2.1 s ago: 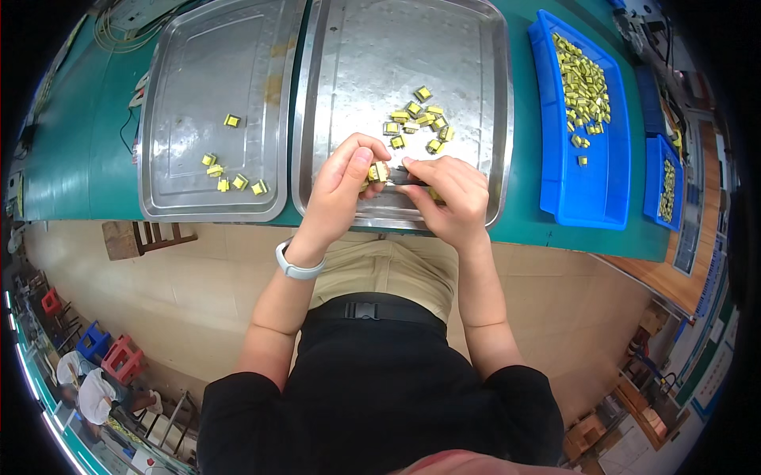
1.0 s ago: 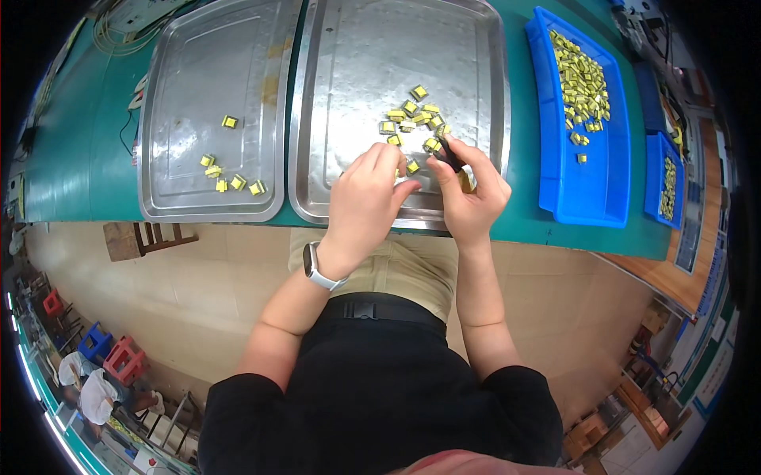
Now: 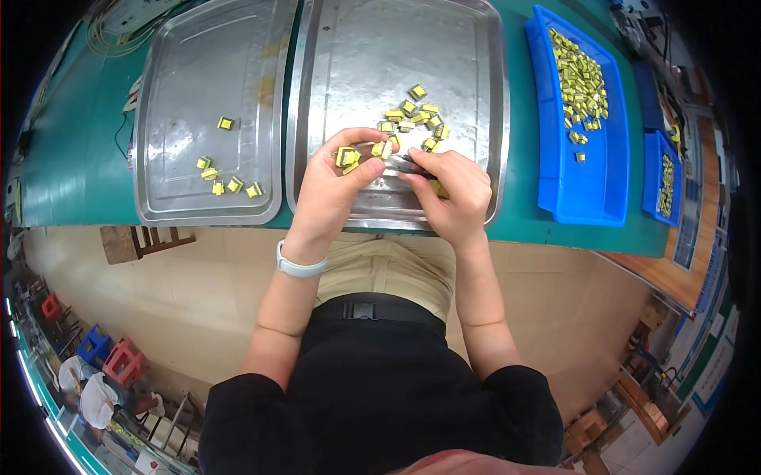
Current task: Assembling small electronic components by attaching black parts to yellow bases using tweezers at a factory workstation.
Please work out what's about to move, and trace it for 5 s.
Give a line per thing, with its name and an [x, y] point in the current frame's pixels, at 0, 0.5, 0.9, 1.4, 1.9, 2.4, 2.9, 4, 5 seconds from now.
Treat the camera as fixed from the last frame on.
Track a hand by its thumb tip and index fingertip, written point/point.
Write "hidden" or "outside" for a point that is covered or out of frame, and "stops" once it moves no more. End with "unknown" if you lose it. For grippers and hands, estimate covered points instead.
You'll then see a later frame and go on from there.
black tweezers with yellow grip: [421, 170] [418, 169] [416, 168] [422, 167] [418, 167] [418, 168] [421, 168] [425, 158] [450, 162]
left hand: [385, 163]/[382, 139] [382, 171]/[374, 144] [385, 173]/[377, 145] [383, 171]/[375, 144] [386, 173]/[376, 150] [385, 173]/[372, 153] [383, 169]/[368, 150] [380, 146]/[378, 130] outside/[405, 3]
right hand: [406, 174]/[413, 152] [406, 174]/[413, 155] [407, 172]/[412, 154] [408, 171]/[414, 153] [408, 170]/[413, 154] [409, 171]/[413, 155] [408, 170]/[414, 156] [412, 160]/[422, 145] [431, 161]/[449, 142]

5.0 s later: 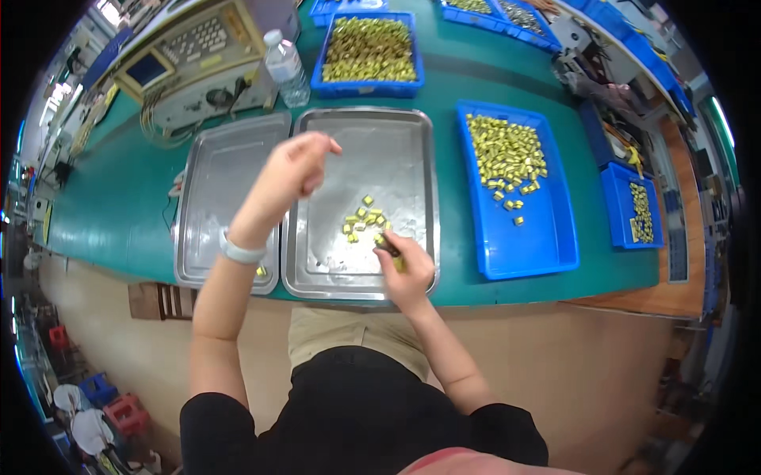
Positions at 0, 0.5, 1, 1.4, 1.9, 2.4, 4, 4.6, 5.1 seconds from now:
black tweezers with yellow grip: [390, 248] [402, 248] [401, 247] [382, 252] [365, 257] [365, 257] [395, 246] [366, 257] [365, 258]
handful of yellow components: hidden hidden hidden [326, 253] [324, 256] [327, 262] [342, 258] [328, 252] [327, 253]
small yellow transformer component: [347, 228] [347, 228] [351, 236] [341, 242] [339, 248] [330, 247] hidden hidden hidden
small yellow transformer component: [352, 237] [352, 237] [352, 237] [352, 237] [352, 237] [352, 237] [352, 237] [339, 247] [337, 248]
left hand: [331, 144]/[338, 145] [346, 237]/[346, 222] [352, 247]/[351, 231] [347, 251]/[350, 236] [342, 257]/[347, 243] [317, 240]/[344, 256] [361, 255]/[357, 239] [359, 264]/[341, 245] [357, 267]/[340, 246]
right hand: [378, 249]/[386, 233] [388, 248]/[399, 232] [387, 248]/[398, 232] [374, 251]/[378, 236] [362, 262]/[362, 246] [361, 262]/[362, 248] [383, 247]/[392, 232] [368, 260]/[367, 245] [365, 262]/[364, 250]

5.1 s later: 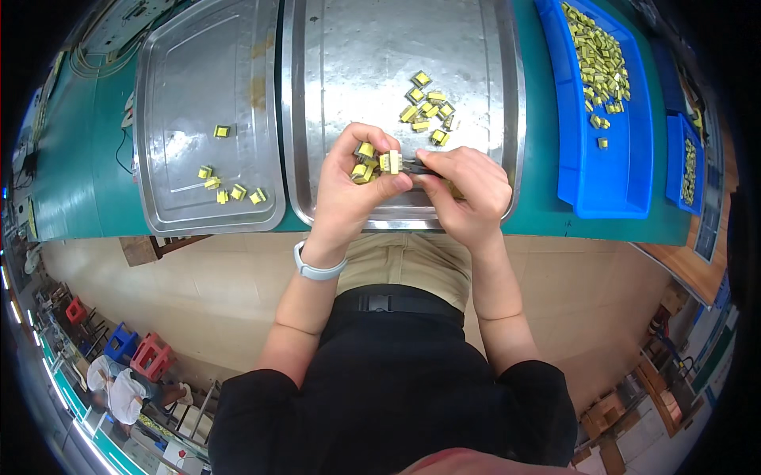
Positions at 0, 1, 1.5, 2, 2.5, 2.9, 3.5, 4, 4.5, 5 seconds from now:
black tweezers with yellow grip: [422, 169] [426, 175] [428, 174] [469, 159] [461, 159] [428, 167] [424, 170] [422, 170] [411, 175] [411, 179]
handful of yellow components: [363, 163] [384, 188] [373, 184] [363, 179] [386, 141] [364, 160] [366, 170] [367, 184] [372, 194] [372, 197]
small yellow transformer component: [409, 114] [409, 114] [409, 114] [409, 114] [407, 122] [402, 147] [392, 163] [379, 156] [386, 175] [384, 180]
left hand: [413, 184]/[382, 150] [372, 166]/[406, 171] [380, 168]/[405, 173] [361, 130]/[389, 140] [405, 134]/[403, 109] [390, 155]/[398, 131] [379, 164]/[401, 147] [358, 141]/[392, 162] [366, 144]/[392, 182] [371, 143]/[384, 190]
right hand: [421, 174]/[423, 157] [417, 179]/[421, 156] [420, 178]/[424, 157] [446, 159]/[459, 137] [438, 160]/[453, 139] [418, 172]/[424, 149] [420, 173]/[423, 156] [419, 174]/[424, 156] [416, 180]/[416, 163] [416, 182]/[416, 165]

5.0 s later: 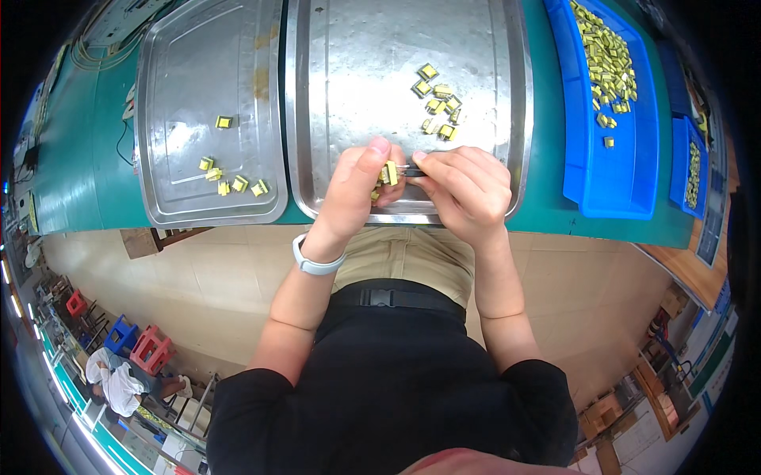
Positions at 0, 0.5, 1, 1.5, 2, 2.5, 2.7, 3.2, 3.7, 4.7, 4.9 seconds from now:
black tweezers with yellow grip: [416, 172] [451, 158] [517, 153] [487, 145] [437, 161] [428, 159] [427, 160] [428, 160] [429, 167] [494, 147] [506, 141]
handful of yellow components: [376, 190] [384, 176] [379, 160] [373, 172] [373, 173] [375, 173] [374, 173] [374, 175] [372, 179] [203, 176] hidden
small yellow transformer component: [389, 173] [421, 143] [412, 151] [406, 157] [391, 142] [397, 152] [395, 153] [396, 156] [382, 157] [217, 147] hidden
left hand: [376, 135]/[389, 184] [377, 129]/[407, 160] [409, 149]/[416, 155] [399, 166]/[397, 143] [382, 144]/[407, 128] [386, 155]/[415, 139] [382, 156]/[412, 139] [385, 156]/[417, 138] [361, 130]/[394, 162] [219, 149]/[211, 144] [272, 146]/[244, 111]
right hand: [421, 176]/[422, 158] [436, 164]/[444, 145] [494, 151]/[514, 138] [467, 146]/[486, 128] [424, 169]/[427, 146] [424, 166]/[427, 149] [424, 167]/[427, 150] [425, 167]/[429, 150] [422, 172]/[426, 151] [474, 147]/[494, 129] [490, 143]/[510, 128]

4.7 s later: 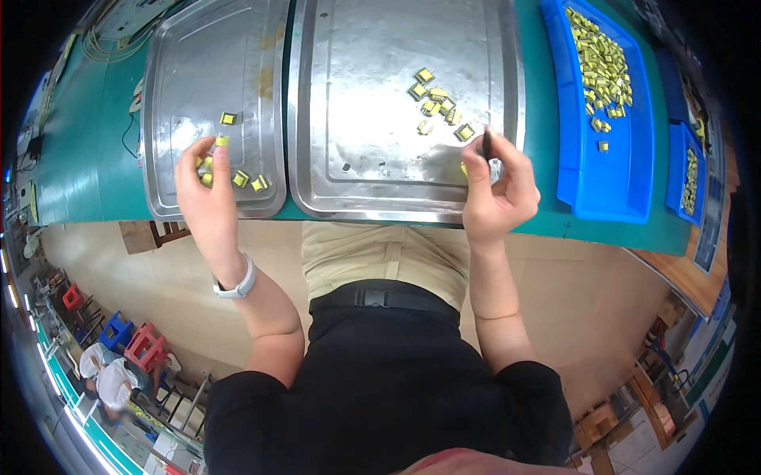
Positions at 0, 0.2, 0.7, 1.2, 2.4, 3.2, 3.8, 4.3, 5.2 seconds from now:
black tweezers with yellow grip: [485, 147] [498, 142] [498, 143] [499, 144] [419, 157] [434, 159] [427, 161] [478, 142] [444, 151]
small yellow transformer component: hidden hidden hidden [416, 139] [395, 149] [390, 146] [393, 150] [398, 136] [372, 136]
small yellow transformer component: hidden hidden hidden hidden [425, 128] [425, 128] [425, 128] [417, 129] [401, 131]
left hand: [223, 144]/[215, 140] [273, 143]/[248, 108] [423, 136]/[460, 108] [406, 159]/[428, 137] [404, 168]/[404, 135] [381, 148]/[394, 132] [380, 142]/[403, 140] [422, 154]/[432, 128] [392, 146]/[394, 120]
right hand: [466, 147]/[486, 130] [482, 143]/[501, 129] [479, 145]/[501, 130] [479, 145]/[499, 130] [420, 163]/[424, 144] [421, 164]/[428, 141] [423, 164]/[427, 143] [461, 145]/[479, 127] [427, 151]/[438, 129]

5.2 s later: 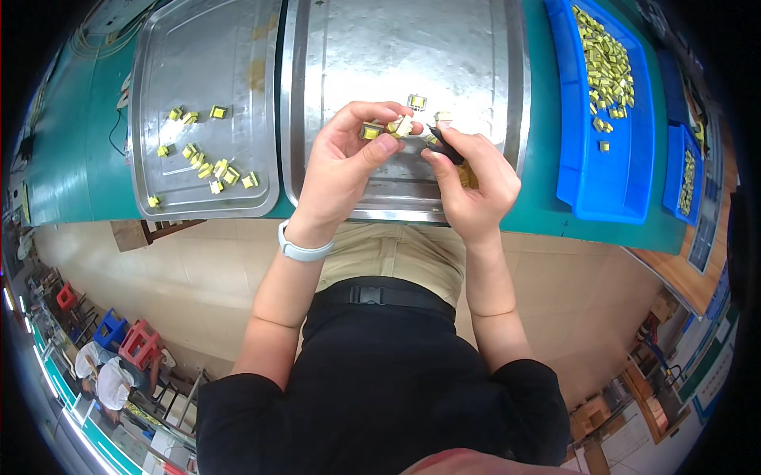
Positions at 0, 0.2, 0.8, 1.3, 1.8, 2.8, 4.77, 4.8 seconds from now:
black tweezers with yellow grip: [446, 148] [437, 150] [452, 150] [433, 161] [425, 161] [450, 155] hidden hidden
small yellow transformer component: [402, 127] [401, 129] [402, 138] [400, 146] [400, 145] [226, 125] hidden hidden
left hand: [393, 143]/[395, 115] [395, 146]/[390, 120] [384, 134]/[405, 122] [380, 132]/[410, 128] [382, 130]/[412, 127] [222, 127]/[231, 111] unknown
right hand: [428, 148]/[441, 126] [423, 152]/[431, 129] [433, 151]/[444, 131] [426, 158]/[432, 144] [422, 160]/[429, 145] [432, 144]/[439, 121] unknown

